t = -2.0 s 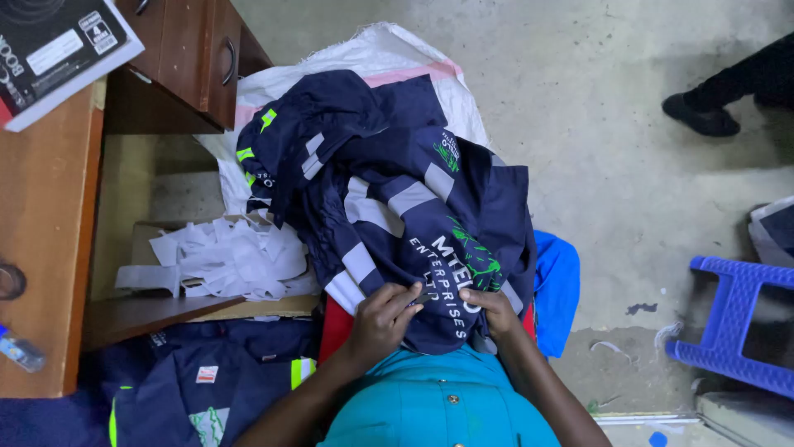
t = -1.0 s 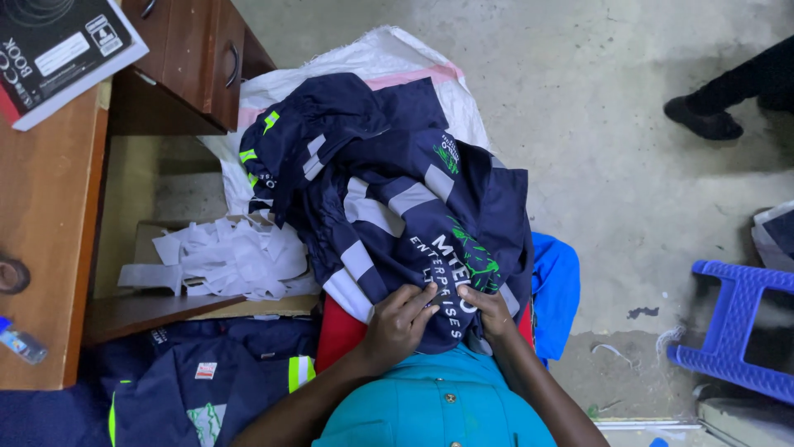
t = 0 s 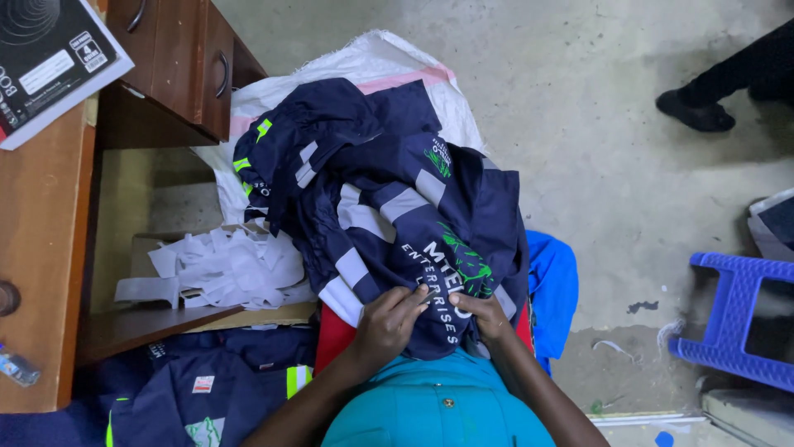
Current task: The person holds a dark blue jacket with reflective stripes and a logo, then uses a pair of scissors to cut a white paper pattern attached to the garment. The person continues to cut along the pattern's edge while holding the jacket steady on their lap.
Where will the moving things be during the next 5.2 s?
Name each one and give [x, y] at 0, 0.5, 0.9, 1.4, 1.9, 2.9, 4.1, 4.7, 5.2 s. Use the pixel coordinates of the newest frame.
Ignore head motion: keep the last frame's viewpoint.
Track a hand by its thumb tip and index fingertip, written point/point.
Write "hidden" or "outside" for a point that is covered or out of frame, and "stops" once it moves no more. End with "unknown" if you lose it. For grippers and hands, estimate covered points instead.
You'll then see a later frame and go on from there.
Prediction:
navy jacket with reflective stripes and logo: [419, 248] [421, 248] [418, 251] [416, 252] [418, 252] [446, 264] [435, 254] stops
small thread snips: [426, 298] [418, 296] [414, 299] [416, 296] [415, 293] hidden [413, 314] [412, 320] [408, 319]
left hand: [424, 304]/[426, 286] [422, 302]/[424, 284] [418, 305]/[419, 285] [421, 300]/[424, 283] [420, 297]/[422, 284] [375, 429]/[413, 436] [411, 327]/[408, 299] [415, 331]/[409, 304] [410, 327]/[401, 306]
right hand: [448, 297]/[442, 273] [446, 298]/[445, 275] [445, 299]/[444, 275] [443, 303]/[440, 279] [443, 305]/[439, 281] [517, 391]/[499, 354] [500, 326]/[473, 289] [501, 326]/[473, 293] [497, 328]/[480, 289]

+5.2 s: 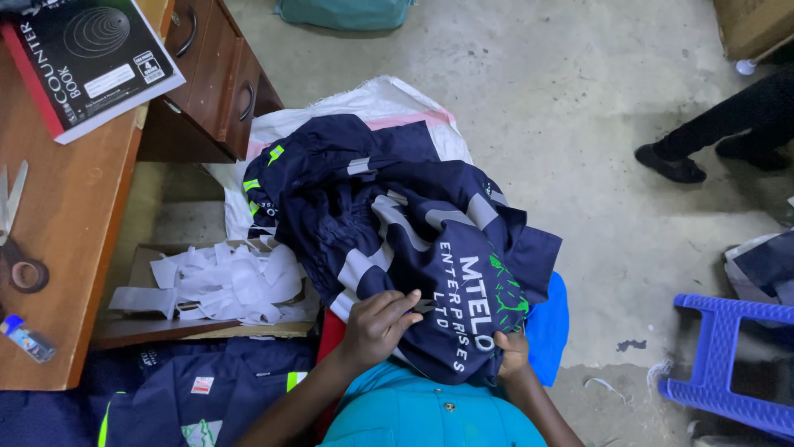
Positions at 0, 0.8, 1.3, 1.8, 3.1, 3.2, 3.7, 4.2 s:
left hand: [422, 316]/[416, 292] [421, 312]/[417, 294] [418, 315]/[424, 289] [427, 311]/[427, 290] [418, 311]/[420, 289] [418, 310]/[423, 294] [409, 305]/[411, 281] [408, 301]/[413, 280]
right hand: [497, 332]/[481, 299] [481, 344]/[465, 310] [465, 352]/[458, 309] [459, 353]/[447, 322] [458, 358]/[450, 323] [458, 357]/[453, 315] [454, 381]/[452, 342] [467, 385]/[460, 345]

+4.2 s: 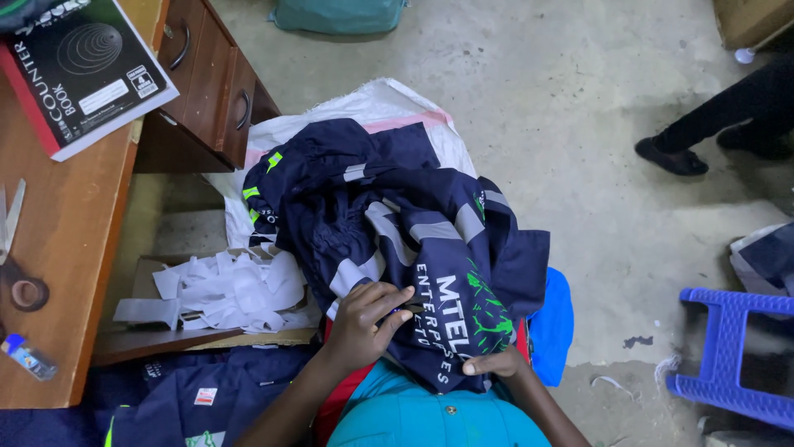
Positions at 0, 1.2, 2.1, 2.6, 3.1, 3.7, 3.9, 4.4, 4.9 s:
small thread snips: [409, 307] [408, 308] [414, 307] [440, 329] [422, 309] [422, 316] [423, 313] stops
left hand: [408, 312]/[412, 290] [410, 316]/[411, 293] [414, 312]/[416, 295] [441, 338]/[444, 310] [421, 319]/[421, 294] [422, 325]/[419, 300] [427, 322]/[422, 296] [424, 319]/[423, 303] [423, 315]/[420, 297]
right hand: [472, 391]/[464, 350] [461, 371]/[452, 324] [464, 373]/[452, 331] [490, 316]/[465, 297] [470, 334]/[445, 319] [476, 330]/[449, 308] [474, 335]/[450, 316] [477, 335]/[459, 323] [479, 337]/[465, 311]

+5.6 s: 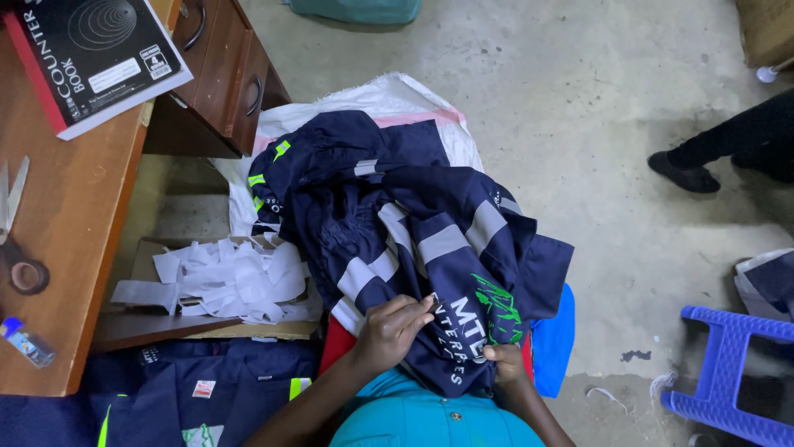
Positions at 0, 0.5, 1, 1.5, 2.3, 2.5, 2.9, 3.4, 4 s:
small thread snips: [431, 309] [429, 303] [424, 302] [455, 326] [459, 331] [456, 329] [458, 327] [473, 347] [472, 345]
left hand: [431, 315]/[432, 297] [431, 313]/[428, 290] [425, 309]/[426, 291] [457, 343]/[459, 297] [461, 343]/[463, 312] [455, 337]/[459, 314] [457, 334]/[460, 310] [474, 356]/[477, 329] [472, 353]/[474, 325]
right hand: [484, 350]/[467, 316] [483, 349]/[462, 325] [479, 339]/[461, 326] [479, 356]/[478, 316] [470, 358]/[470, 316] [470, 357]/[473, 319] [470, 357]/[473, 316] [505, 340]/[493, 308] [505, 340]/[489, 308]

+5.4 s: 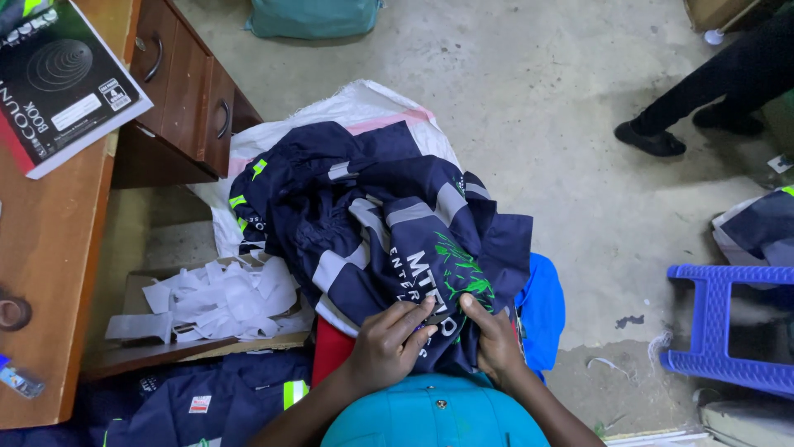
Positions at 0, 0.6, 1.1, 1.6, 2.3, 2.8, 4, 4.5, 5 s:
navy jacket with reflective stripes and logo: [416, 261] [416, 261] [413, 253] [430, 252] [424, 255] [422, 256] [424, 247] [390, 239] [400, 251]
small thread snips: [432, 317] [431, 313] hidden hidden hidden hidden hidden hidden [413, 287]
left hand: [435, 328]/[432, 299] [433, 323]/[428, 296] [424, 391]/[451, 379] [431, 302]/[464, 285] [437, 385]/[471, 396] [447, 327]/[472, 305] [354, 150]/[358, 151] [398, 319]/[406, 316] [416, 281]/[437, 265]
right hand: [462, 296]/[459, 267] [462, 297]/[453, 273] [419, 338]/[413, 327] [527, 259]/[510, 250] [489, 297]/[471, 282] [479, 289]/[461, 272] [468, 294]/[475, 291] [502, 239]/[492, 205] [493, 329]/[459, 328]

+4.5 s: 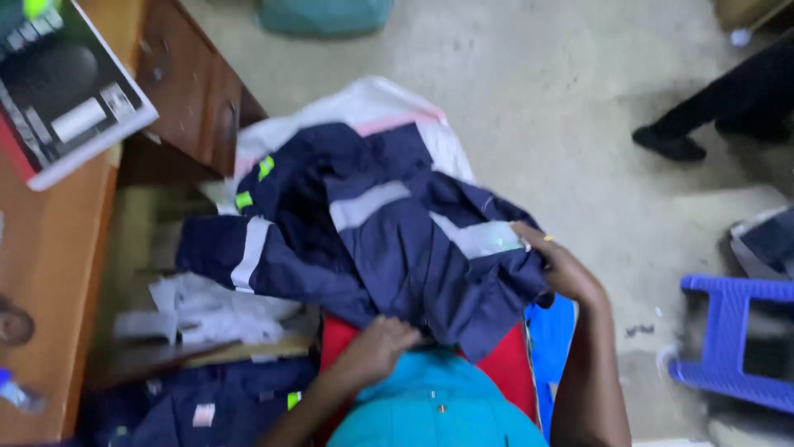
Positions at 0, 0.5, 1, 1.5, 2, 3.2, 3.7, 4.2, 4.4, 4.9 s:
navy jacket with reflective stripes and logo: [403, 261] [415, 281] [399, 296] [387, 294] [385, 275] [392, 281] [403, 290] [395, 294] [398, 298] [391, 305]
small thread snips: hidden [430, 326] [377, 370] [387, 383] hidden [343, 284] [336, 288] [341, 318] [319, 314] [336, 321]
white embroidery backing paper: hidden hidden [423, 309] [429, 308] [413, 282] [421, 245] [427, 257] [422, 263] [418, 275] [416, 270]
left hand: [410, 346]/[418, 342] [432, 318]/[456, 304] [367, 377]/[364, 381] [394, 390]/[404, 387] [357, 296]/[364, 295] [367, 268]/[359, 264] [356, 277]/[355, 280] [368, 314]/[364, 331] [348, 323]/[346, 309] [364, 324]/[361, 304]
right hand: [520, 264]/[511, 228] [511, 365]/[475, 362] [476, 349]/[487, 357] [411, 264]/[427, 271] [425, 238]/[419, 239] [504, 183]/[494, 180] [469, 292]/[486, 288] [431, 340]/[434, 325] [427, 357]/[459, 360] [409, 338]/[400, 326]

